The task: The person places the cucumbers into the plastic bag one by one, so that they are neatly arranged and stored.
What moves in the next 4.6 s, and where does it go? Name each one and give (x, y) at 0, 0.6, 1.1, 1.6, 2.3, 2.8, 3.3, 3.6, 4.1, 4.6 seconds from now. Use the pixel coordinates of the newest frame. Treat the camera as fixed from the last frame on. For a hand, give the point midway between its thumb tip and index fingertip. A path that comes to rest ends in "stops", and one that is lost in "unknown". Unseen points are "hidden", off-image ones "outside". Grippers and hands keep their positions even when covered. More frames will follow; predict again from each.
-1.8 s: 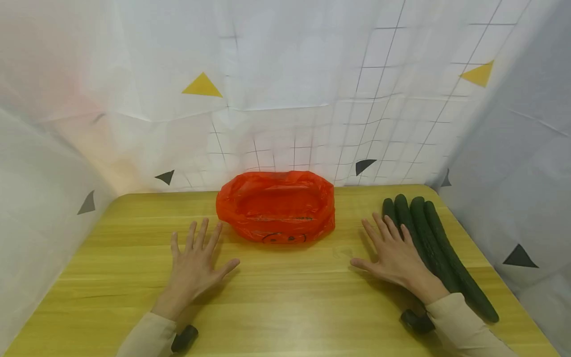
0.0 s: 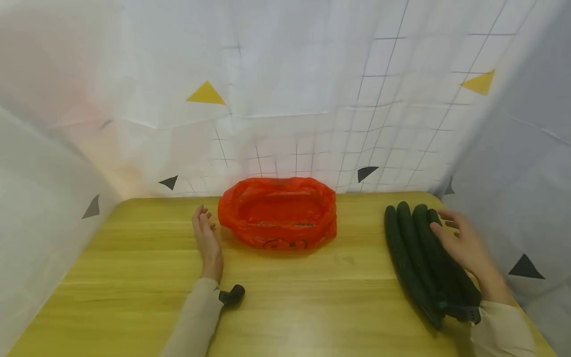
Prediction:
red plastic bag: (277, 213) (277, 213) (279, 212) (280, 214) (284, 215) (288, 216) stops
dark green cucumber: (455, 268) (455, 268) (455, 268) (453, 265) (460, 259) (466, 243) (475, 222) (478, 210) (463, 193) (443, 183)
left hand: (210, 209) (218, 202) (225, 201) (227, 202) (231, 204) (236, 204) stops
right hand: (442, 218) (460, 230) (456, 241) (453, 245) (467, 240) (481, 226) (495, 210) (498, 204) (475, 195) (450, 189)

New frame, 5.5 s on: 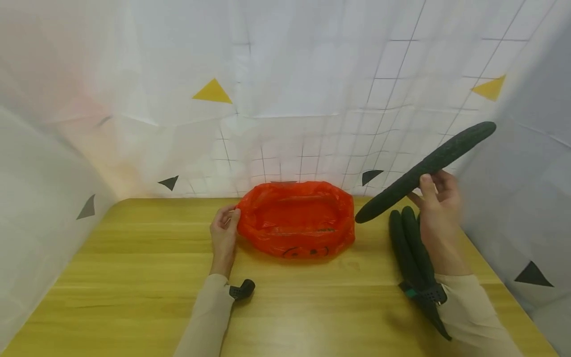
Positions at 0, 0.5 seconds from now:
dark green cucumber: (425, 171) (402, 164)
right hand: (430, 171) (405, 166)

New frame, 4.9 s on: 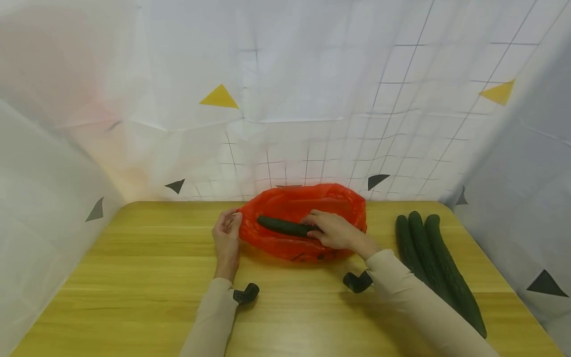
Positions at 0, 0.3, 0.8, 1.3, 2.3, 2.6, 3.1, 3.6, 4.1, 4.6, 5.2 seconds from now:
dark green cucumber: (300, 229) (299, 233) (299, 238) (301, 240) stops
right hand: (310, 232) (310, 234) (310, 237) (310, 240) (317, 236) (326, 234) (339, 238) (349, 242) (363, 240) (374, 238) (399, 232)

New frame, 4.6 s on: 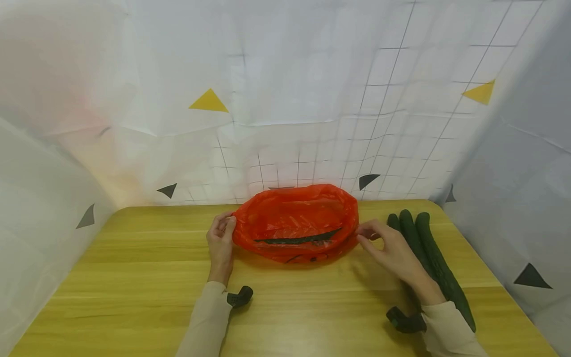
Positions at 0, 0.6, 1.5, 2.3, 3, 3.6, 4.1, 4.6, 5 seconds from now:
right hand: (364, 237) (389, 230) (434, 229) (442, 237) (438, 244) (438, 246) (438, 246) (440, 244) (440, 240)

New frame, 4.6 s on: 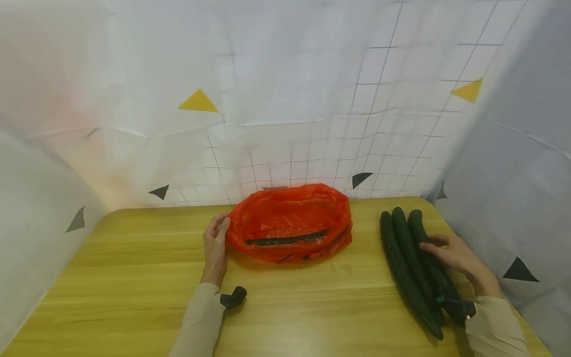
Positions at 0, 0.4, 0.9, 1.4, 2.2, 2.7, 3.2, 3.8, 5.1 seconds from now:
dark green cucumber: (434, 264) (429, 255) (427, 243) (433, 230) (460, 209) (462, 201) (455, 191) (438, 189) (407, 179)
right hand: (431, 241) (432, 237) (434, 223) (446, 213) (472, 199) (470, 196) (461, 192) (445, 187) (419, 179)

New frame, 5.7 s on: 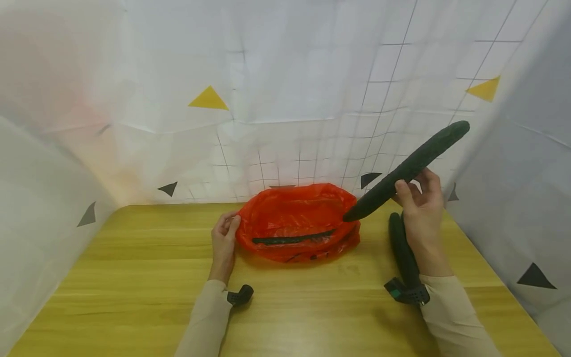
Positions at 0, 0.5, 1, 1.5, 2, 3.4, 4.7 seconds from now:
dark green cucumber: (407, 171) (389, 171) (363, 176) (348, 180) (335, 184) (298, 214) (292, 227)
right hand: (411, 175) (391, 176) (365, 183) (352, 190) (343, 195) (308, 217) (301, 228)

